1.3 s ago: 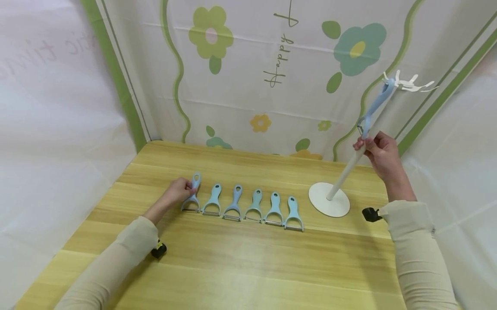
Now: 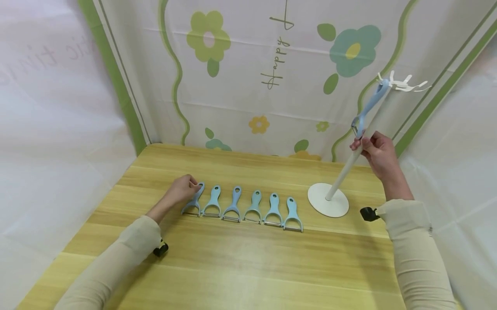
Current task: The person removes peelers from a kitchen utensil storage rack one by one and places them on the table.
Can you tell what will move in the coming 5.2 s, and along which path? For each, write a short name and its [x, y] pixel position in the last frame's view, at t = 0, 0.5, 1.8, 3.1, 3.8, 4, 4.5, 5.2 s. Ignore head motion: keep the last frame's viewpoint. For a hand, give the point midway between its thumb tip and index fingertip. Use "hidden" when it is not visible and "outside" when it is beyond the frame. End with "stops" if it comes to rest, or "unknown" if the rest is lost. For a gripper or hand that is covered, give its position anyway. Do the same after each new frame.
blue Y-shaped peeler: [370, 106] [370, 106] [370, 106] [365, 104] [350, 111] [340, 115] [318, 129] [300, 142]
left hand: [197, 187] [231, 176] [329, 129] [375, 99] [358, 110] [349, 115] [326, 129] [308, 142]

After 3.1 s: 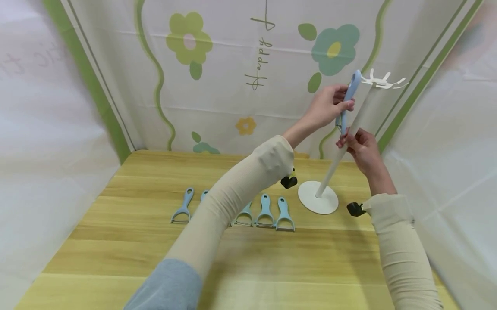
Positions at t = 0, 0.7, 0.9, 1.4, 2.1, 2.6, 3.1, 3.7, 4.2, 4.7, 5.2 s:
blue Y-shaped peeler: [348, 102] [334, 110] [324, 113] [304, 128] [287, 143] [274, 152] [251, 156] [229, 163] [205, 169] [188, 178] [174, 186]
left hand: [357, 97] [342, 108] [333, 114] [312, 129] [295, 142] [280, 150] [256, 155] [232, 163] [207, 169] [190, 177] [176, 186]

